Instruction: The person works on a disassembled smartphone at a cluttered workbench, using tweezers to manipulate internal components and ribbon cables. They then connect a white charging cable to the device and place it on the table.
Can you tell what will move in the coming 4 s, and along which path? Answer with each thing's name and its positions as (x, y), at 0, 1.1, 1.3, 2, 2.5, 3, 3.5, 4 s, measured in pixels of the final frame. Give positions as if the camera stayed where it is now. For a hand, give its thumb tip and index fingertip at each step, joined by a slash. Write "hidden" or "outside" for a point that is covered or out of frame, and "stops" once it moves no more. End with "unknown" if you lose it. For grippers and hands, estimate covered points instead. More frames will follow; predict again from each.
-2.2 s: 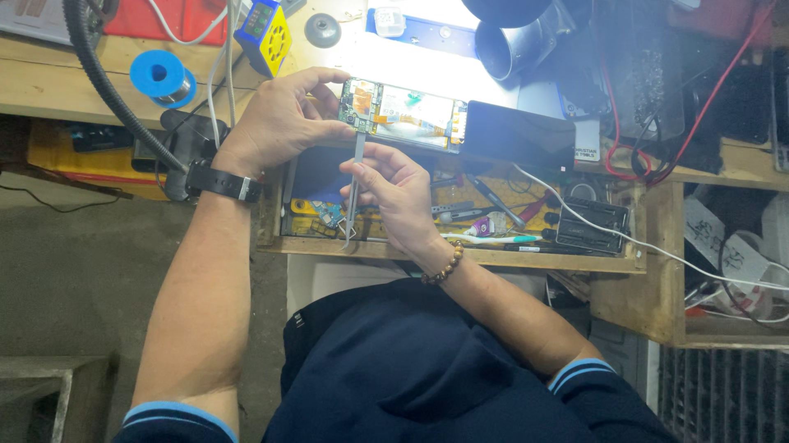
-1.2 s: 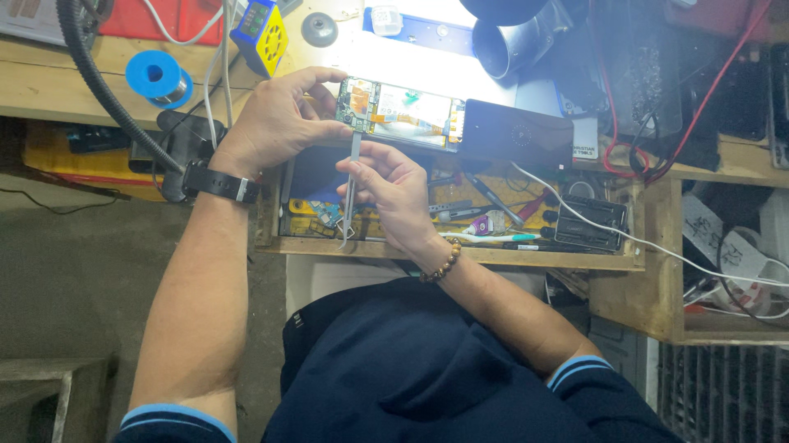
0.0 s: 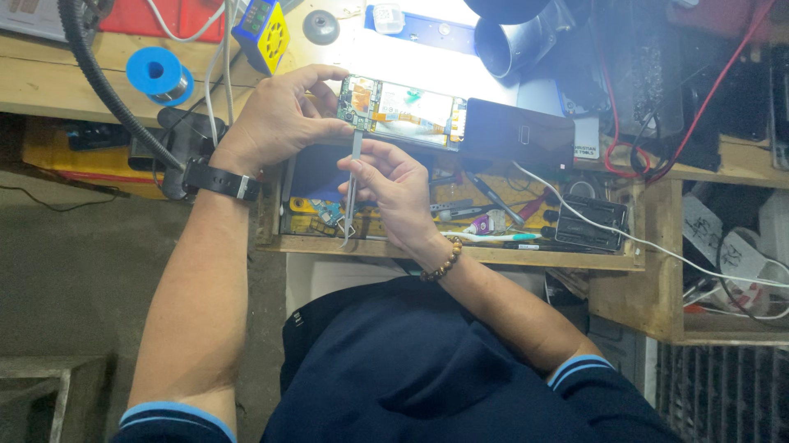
metal tweezers: (353, 185) (347, 186) (347, 187) (369, 208) (385, 220) (415, 227) stops
black smartphone screen: (519, 134) (519, 134) (519, 134) (519, 134) (519, 134) (519, 134) (511, 134) (511, 120)
left hand: (351, 132)/(347, 73) (343, 136)/(341, 76) (342, 136)/(339, 75) (341, 136)/(336, 75) (339, 136)/(332, 72) (332, 143)/(319, 69) (336, 156)/(321, 71) (381, 174)/(382, 126)
right hand: (355, 164)/(352, 144) (351, 164)/(347, 148) (350, 165)/(346, 147) (363, 198)/(352, 177) (406, 231)/(393, 220) (523, 185)/(543, 152) (506, 170)/(524, 107) (504, 164)/(532, 95)

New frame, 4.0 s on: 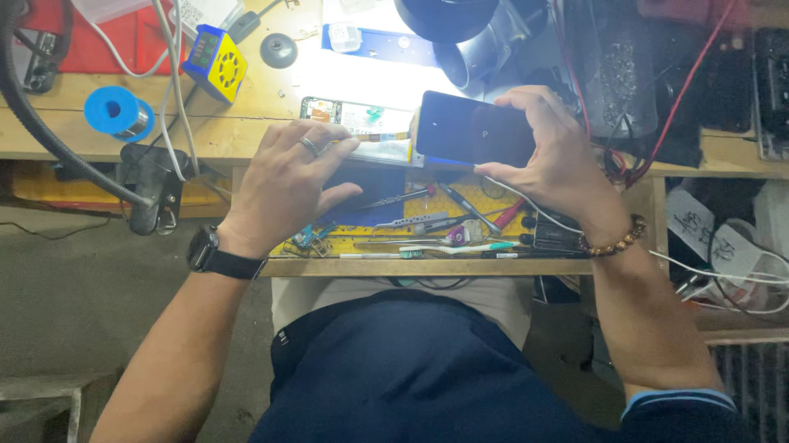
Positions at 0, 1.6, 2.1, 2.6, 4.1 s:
black smartphone screen: (477, 130) (322, 136) (365, 132) (374, 137) (366, 139)
white charging cable: (570, 229) hidden hidden (603, 240) (326, 352)
left hand: (355, 190)/(351, 142) (301, 167)/(297, 74) (339, 170)/(339, 67) (352, 174)/(354, 64) outside

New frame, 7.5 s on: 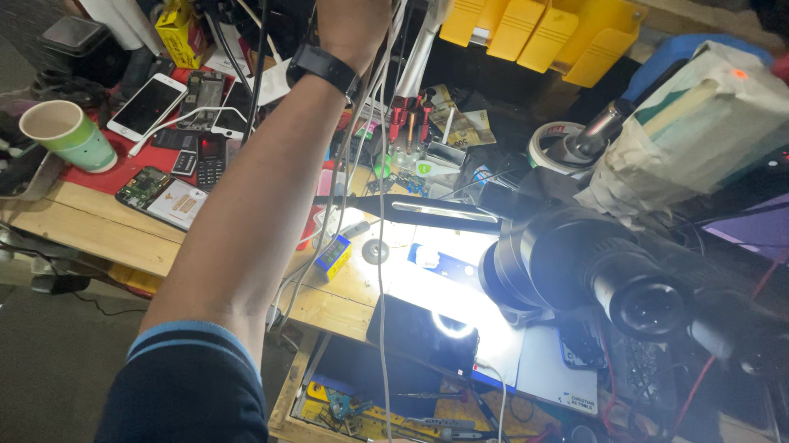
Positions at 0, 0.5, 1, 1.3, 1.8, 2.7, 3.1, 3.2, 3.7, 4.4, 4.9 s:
white charging cable: hidden (364, 405) (348, 413) (338, 402) outside (375, 442) stops

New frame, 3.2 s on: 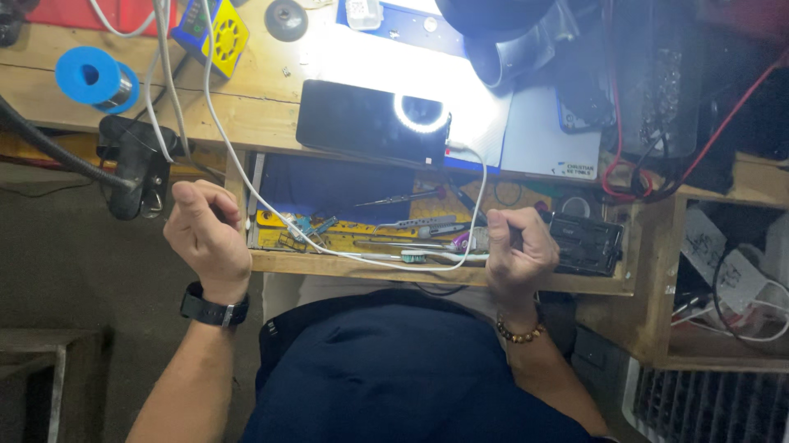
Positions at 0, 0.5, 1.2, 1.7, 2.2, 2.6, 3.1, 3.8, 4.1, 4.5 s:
left hand: (180, 191)/(231, 213) (184, 183)/(230, 210) (185, 181)/(232, 207) (195, 182)/(238, 207) (177, 190)/(227, 218) (168, 193)/(220, 220) (165, 193)/(217, 221) (189, 183)/(234, 206) (190, 185)/(236, 206) (195, 184)/(239, 207)
right hand: (492, 211)/(497, 221) (494, 220)/(499, 228) (517, 216)/(509, 216) (511, 219)/(504, 219) (502, 225)/(494, 225) (494, 224)/(490, 224) (491, 225)/(486, 225) (504, 222)/(498, 223) stops

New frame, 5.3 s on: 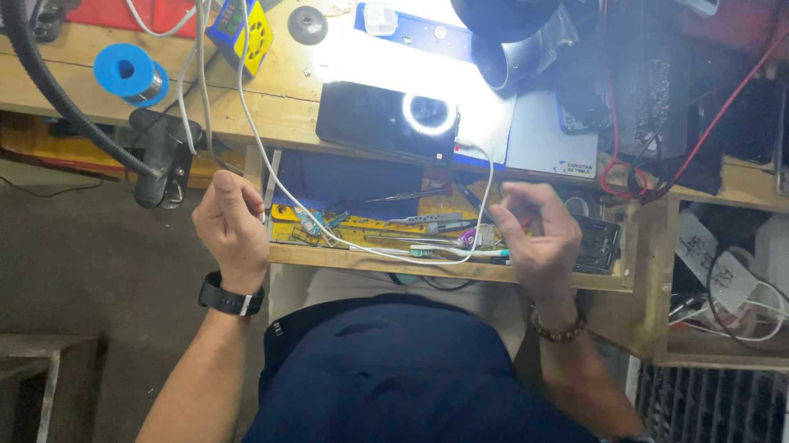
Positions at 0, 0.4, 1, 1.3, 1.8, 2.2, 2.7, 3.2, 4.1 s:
black smartphone screen: (387, 123) (387, 123) (389, 123) (386, 124) (387, 122) (389, 120) (402, 119) (474, 144) (524, 168)
left hand: (220, 179)/(257, 204) (229, 180)/(263, 206) (239, 183)/(270, 212) (237, 185)/(268, 215) (238, 185)/(269, 213) (240, 183)/(270, 214) (241, 181)/(270, 212) (233, 184)/(261, 215) (427, 146)/(437, 123)
right hand: (494, 207)/(507, 186) (413, 175)/(428, 87) (405, 175)/(405, 77) (403, 177)/(404, 79) (405, 175)/(404, 81) (405, 171)/(409, 82) (417, 171)/(432, 82) (476, 204)/(512, 115) (508, 218)/(558, 146)

